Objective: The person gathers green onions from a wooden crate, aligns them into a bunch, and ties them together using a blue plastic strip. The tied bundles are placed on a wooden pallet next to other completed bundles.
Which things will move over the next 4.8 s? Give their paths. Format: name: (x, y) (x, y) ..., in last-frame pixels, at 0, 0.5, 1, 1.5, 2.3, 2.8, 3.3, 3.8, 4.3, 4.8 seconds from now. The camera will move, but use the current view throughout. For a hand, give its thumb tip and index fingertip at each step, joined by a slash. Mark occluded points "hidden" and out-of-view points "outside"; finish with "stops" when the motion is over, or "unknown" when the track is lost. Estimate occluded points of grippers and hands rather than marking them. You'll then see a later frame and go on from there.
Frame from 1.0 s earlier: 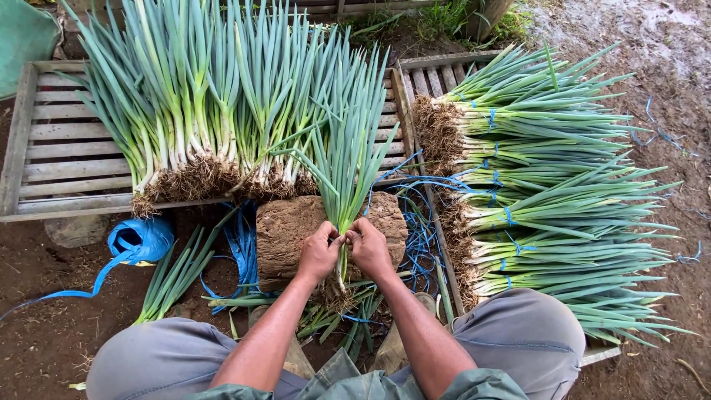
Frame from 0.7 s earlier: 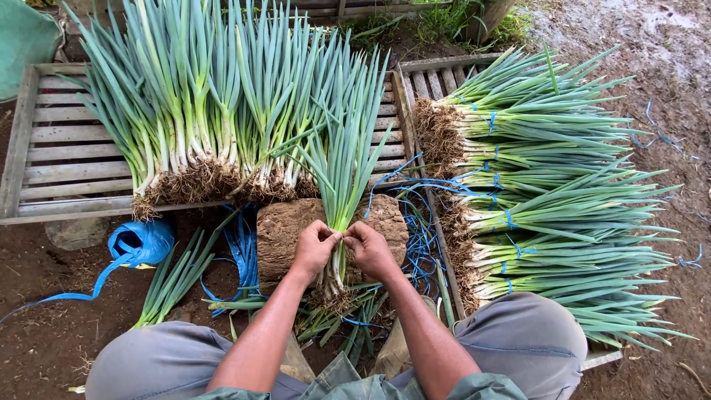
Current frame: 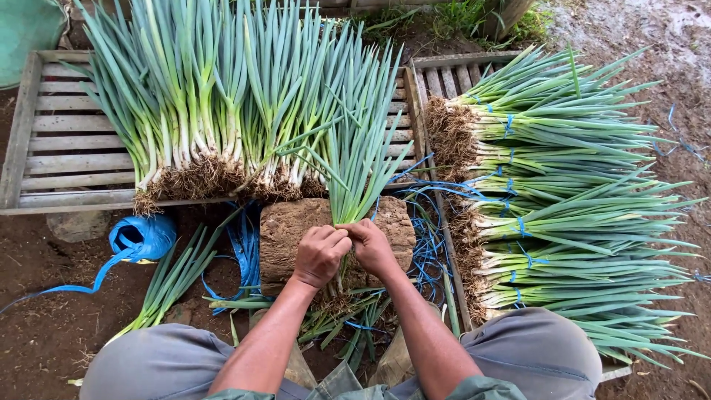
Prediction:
short blue plastic strip: hidden hidden (336, 236) (338, 236) (343, 236) (343, 238) (343, 240) (342, 237) (352, 236) (349, 238)
left hand: (344, 238)/(344, 248) (339, 235)/(342, 240) (344, 234)/(337, 234) (345, 233)/(338, 234) (339, 237)/(334, 237) (335, 238)/(334, 237) (339, 242)/(337, 245) (342, 234)/(342, 232) (348, 243)/(350, 241) (343, 238)/(345, 241)
right hand: (352, 235)/(338, 228) (349, 233)/(350, 234) (348, 230)/(353, 218) (348, 226)/(370, 222) (362, 224)/(359, 228) (363, 225)/(359, 230) (358, 230)/(356, 236) (336, 249)/(342, 249) (356, 227)/(357, 232) (350, 239)/(349, 235)

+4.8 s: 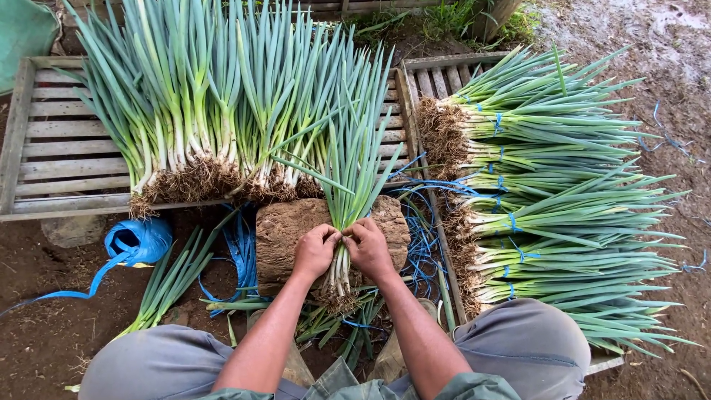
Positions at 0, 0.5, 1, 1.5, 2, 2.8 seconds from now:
left hand: (338, 235)/(339, 239) (338, 238)/(339, 240) (337, 240)/(340, 241) (340, 238)/(342, 239) (340, 237)/(339, 239) (332, 220)/(337, 229)

